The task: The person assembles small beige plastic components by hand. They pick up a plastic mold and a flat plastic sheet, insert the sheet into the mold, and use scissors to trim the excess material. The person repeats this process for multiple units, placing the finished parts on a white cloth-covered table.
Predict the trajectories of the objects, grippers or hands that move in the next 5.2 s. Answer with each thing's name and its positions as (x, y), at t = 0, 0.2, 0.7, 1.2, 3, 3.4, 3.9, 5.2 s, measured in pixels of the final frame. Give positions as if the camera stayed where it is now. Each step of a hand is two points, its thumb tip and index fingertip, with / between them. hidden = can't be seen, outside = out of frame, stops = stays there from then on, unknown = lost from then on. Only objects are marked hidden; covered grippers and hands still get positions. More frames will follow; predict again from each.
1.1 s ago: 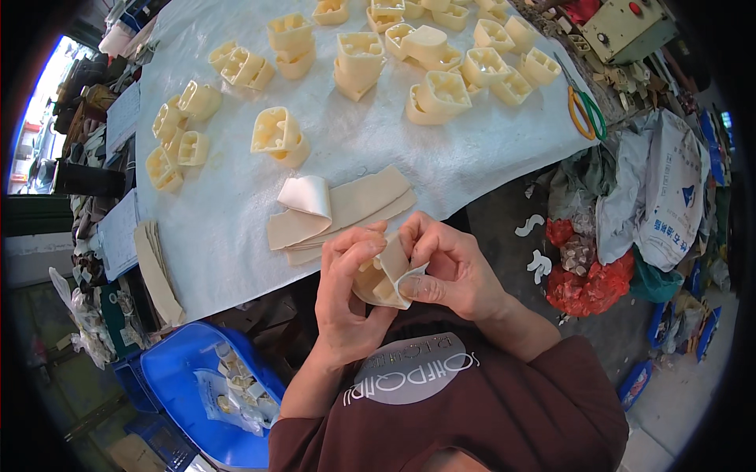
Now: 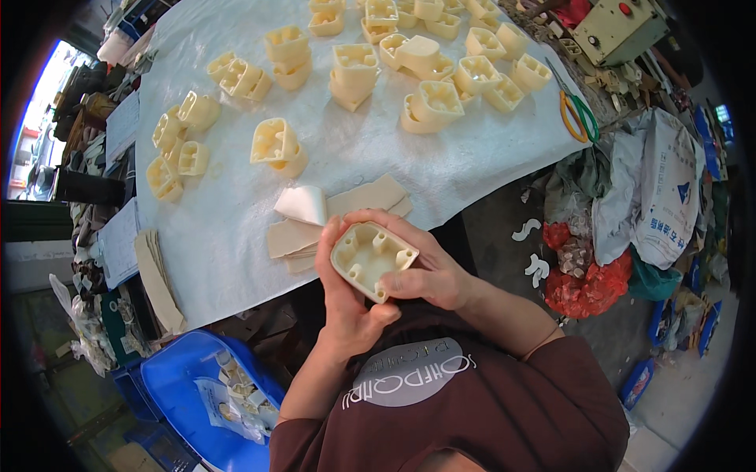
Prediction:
cream plastic mold wrapped in beige sheet: (373, 260) (359, 263) (353, 263) (355, 268) (358, 243) (362, 246) (375, 267) (273, 297)
left hand: (402, 318)/(323, 219) (386, 291)/(316, 227) (299, 291)/(323, 214) (334, 269)/(340, 222) (355, 256)/(341, 209) (339, 259)/(342, 214) (375, 279)/(374, 228) (250, 304)/(247, 281)
right hand: (382, 284)/(349, 219) (373, 268)/(343, 220) (362, 307)/(349, 221) (360, 309)/(347, 233) (366, 273)/(363, 208) (377, 258)/(360, 209) (395, 253)/(363, 232) (367, 241)/(359, 220)

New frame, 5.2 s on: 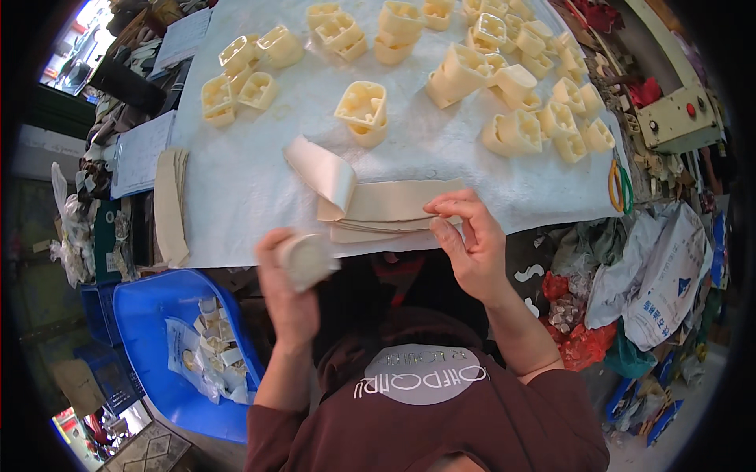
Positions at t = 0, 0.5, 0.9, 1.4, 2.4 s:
cream plastic mold wrapped in beige sheet: (307, 261) (212, 341) hidden hidden hidden
curled beige strip with white underside: (325, 175) (319, 164) (336, 162) (563, 203) (445, 267)
bare cream plastic mold: (361, 105) (361, 105) (361, 105) (361, 105) (405, 232)
left hand: (281, 261)/(282, 235) (198, 338)/(180, 336) (327, 256)/(335, 246) (341, 164)/(359, 129) (406, 251)/(393, 181)
right hand: (429, 234)/(430, 211) (353, 224)/(339, 222) (365, 199)/(366, 193) (593, 193)/(591, 179) (460, 269)/(468, 251)

